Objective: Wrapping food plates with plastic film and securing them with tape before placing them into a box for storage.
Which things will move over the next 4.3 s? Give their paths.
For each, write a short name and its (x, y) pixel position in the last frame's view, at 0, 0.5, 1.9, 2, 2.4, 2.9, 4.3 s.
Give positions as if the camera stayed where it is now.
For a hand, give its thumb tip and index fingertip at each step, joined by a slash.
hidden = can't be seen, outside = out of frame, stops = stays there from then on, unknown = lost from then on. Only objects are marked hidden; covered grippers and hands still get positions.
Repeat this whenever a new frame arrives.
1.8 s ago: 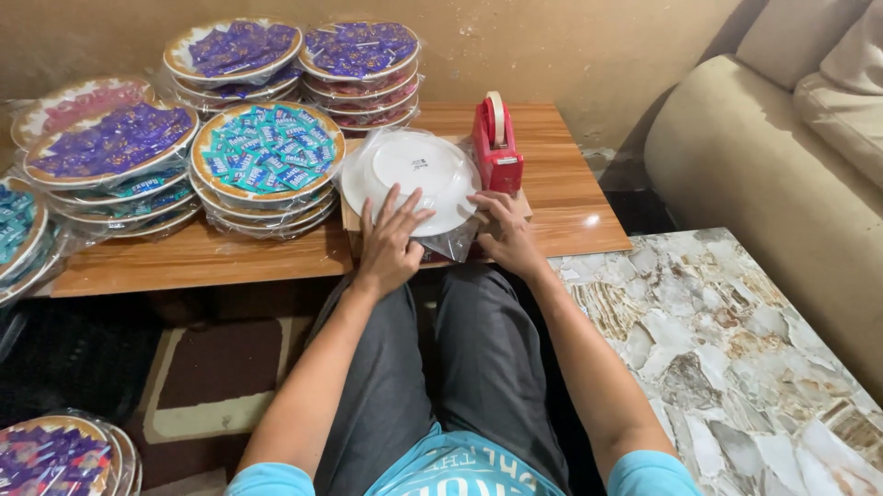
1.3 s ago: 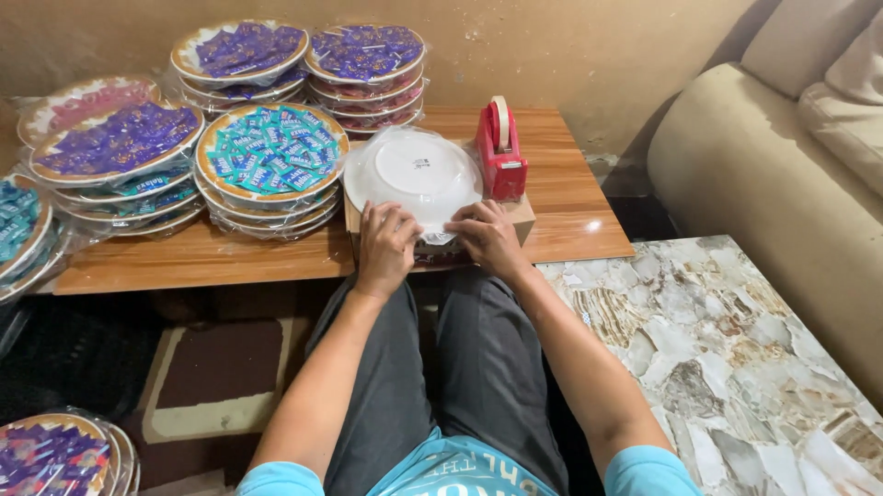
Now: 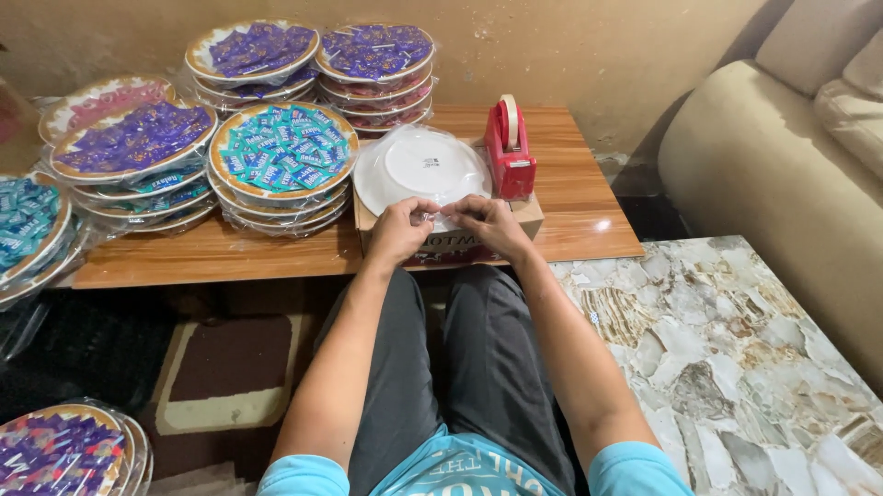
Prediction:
left hand: (431, 225)/(438, 210) (431, 219)/(428, 219) (430, 212)/(419, 219) (429, 213)/(419, 219) (426, 214)/(423, 187) stops
right hand: (447, 221)/(443, 214) (447, 224)/(446, 216) (447, 217)/(458, 219) (447, 216)/(459, 219) (447, 215)/(459, 219) (448, 214)/(460, 215) (521, 156)/(527, 160)

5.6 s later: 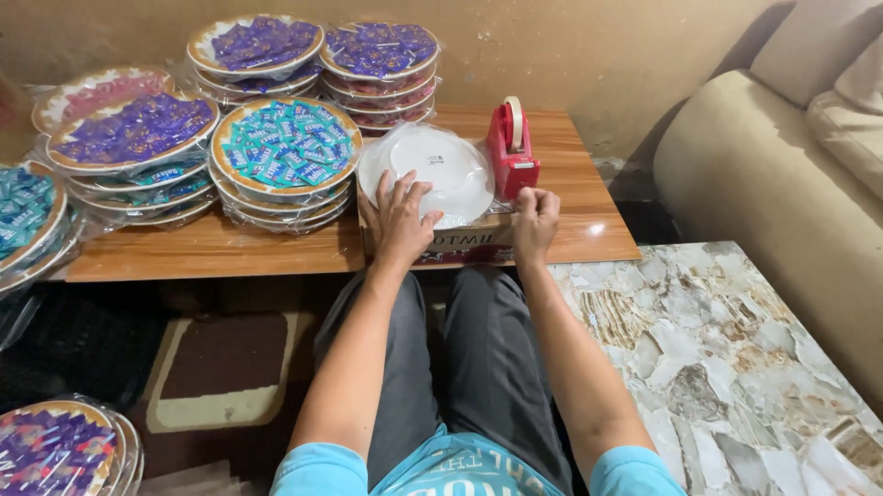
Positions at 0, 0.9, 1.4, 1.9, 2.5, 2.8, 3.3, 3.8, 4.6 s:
plastic-wrapped plate of purple candies: (425, 176) (425, 176) (425, 176) (425, 178) (423, 182) (424, 195) stops
left hand: (441, 213)/(430, 191) (440, 214)/(431, 190) (441, 215)/(432, 190) (440, 215)/(432, 192) (424, 195)/(418, 198) (414, 205)/(412, 199) (400, 184)/(412, 174) (416, 203)/(410, 180) (424, 201)/(418, 187)
right hand: (525, 190)/(524, 196) (458, 216)/(456, 208) (452, 216)/(453, 205) (445, 210)/(460, 196) (493, 198)/(493, 193) (507, 197)/(507, 189) (516, 193)/(515, 188) stops

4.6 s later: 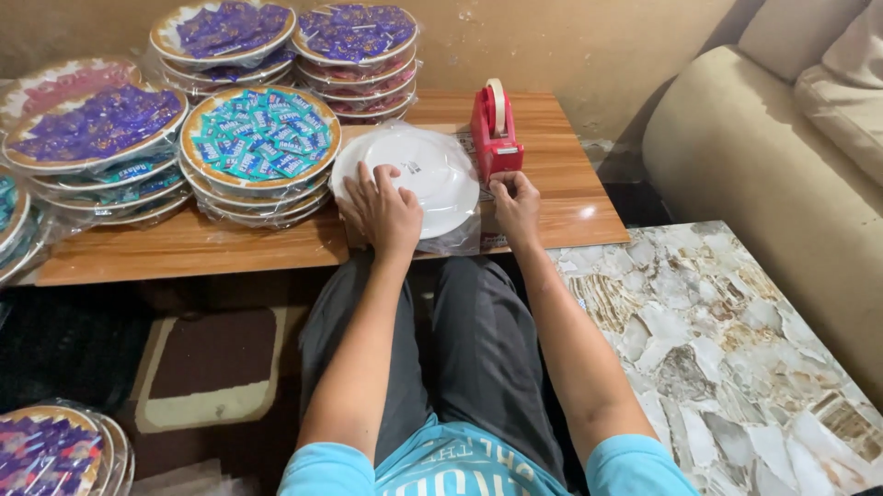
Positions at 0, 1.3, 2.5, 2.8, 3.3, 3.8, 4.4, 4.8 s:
left hand: (402, 193)/(395, 179) (427, 220)/(416, 227) (422, 212)/(415, 214) (423, 215)/(415, 218) (424, 209)/(411, 215) (418, 209)/(405, 210) (417, 209)/(407, 182) (422, 208)/(409, 180)
right hand: (497, 180)/(495, 176) (439, 217)/(443, 225) (438, 216)/(443, 213) (433, 226)/(438, 219) (439, 214)/(446, 212) (436, 210)/(447, 211) (436, 207)/(446, 205) (438, 203)/(449, 199)

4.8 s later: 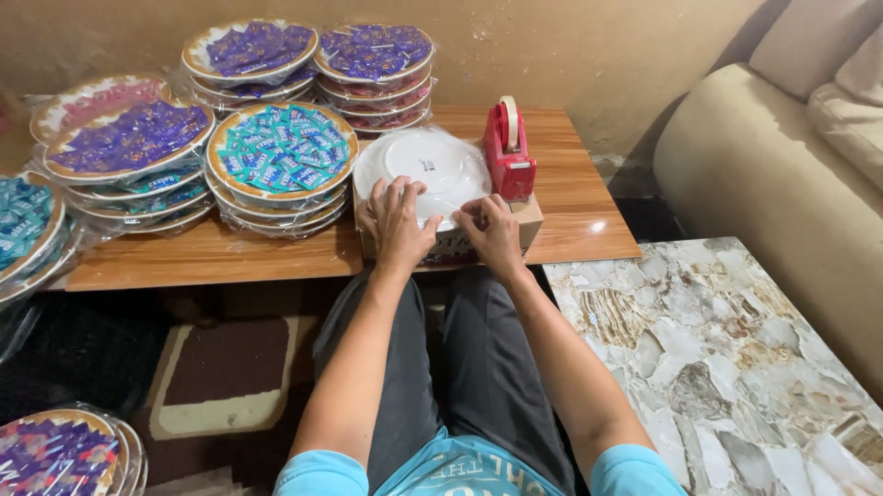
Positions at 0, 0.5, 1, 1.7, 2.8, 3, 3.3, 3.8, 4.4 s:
right hand: (453, 215)/(464, 210) (528, 158)/(533, 159) (521, 157)/(527, 157) (525, 164)/(526, 164) (521, 170)/(525, 175) (518, 169)/(521, 177) (522, 169)/(522, 177) (517, 185)/(515, 192) (454, 218)/(473, 181)

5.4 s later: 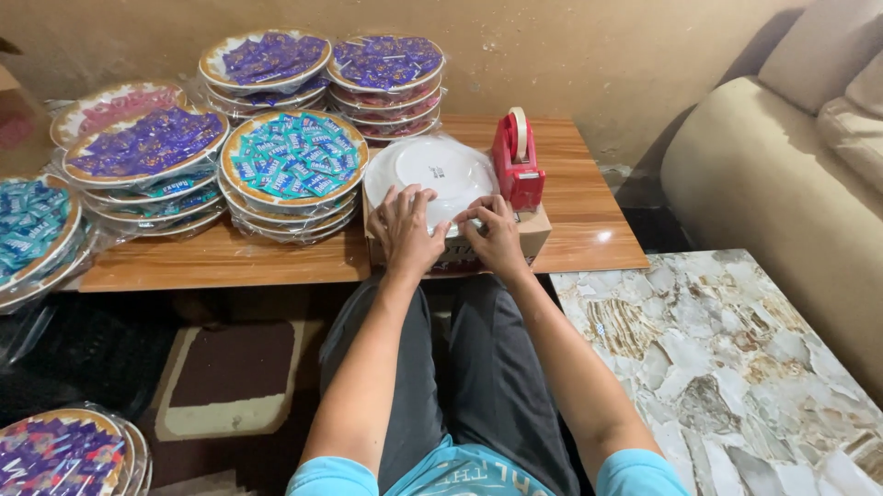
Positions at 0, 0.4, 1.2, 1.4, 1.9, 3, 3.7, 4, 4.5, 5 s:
plastic-wrapped plate of purple candies: (430, 186) (430, 186) (431, 186) (430, 186) (433, 185) (441, 209) (429, 200) (451, 210) (402, 195) (336, 156)
left hand: (449, 227)/(435, 199) (448, 227)/(436, 200) (445, 227)/(436, 199) (446, 227)/(435, 199) (444, 227)/(437, 200) (422, 225)/(442, 200) (355, 182)/(384, 178) (380, 189)/(413, 183) (316, 175)/(344, 162) (270, 143)/(270, 146)
right hand: (462, 225)/(459, 220) (462, 225)/(462, 214) (466, 235)/(454, 212) (465, 240)/(454, 219) (450, 215)/(443, 191) (515, 144)/(495, 137) (470, 183)/(489, 144) (408, 185)/(423, 150) (420, 193)/(416, 163) (403, 145)/(416, 128)

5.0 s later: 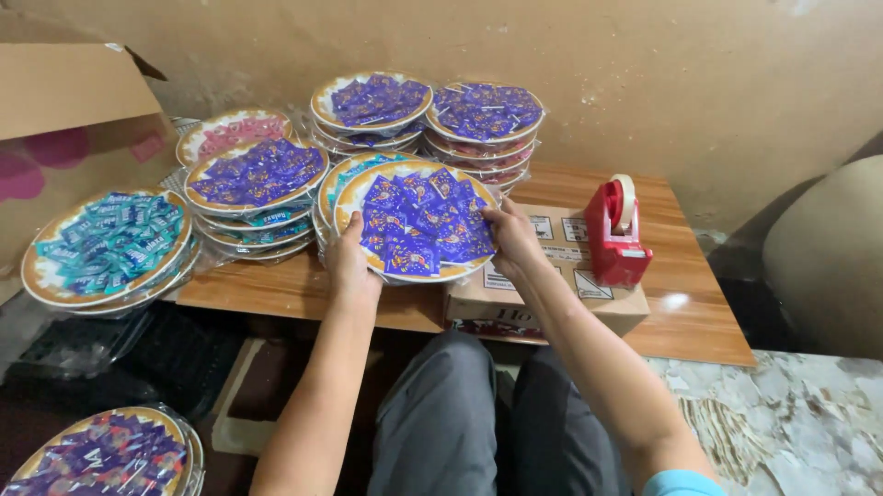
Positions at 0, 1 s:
plastic-wrapped plate of purple candies: (417, 220) (391, 197)
left hand: (359, 209)/(357, 208) (333, 197)/(309, 176)
right hand: (483, 213)/(496, 193) (453, 179)/(462, 161)

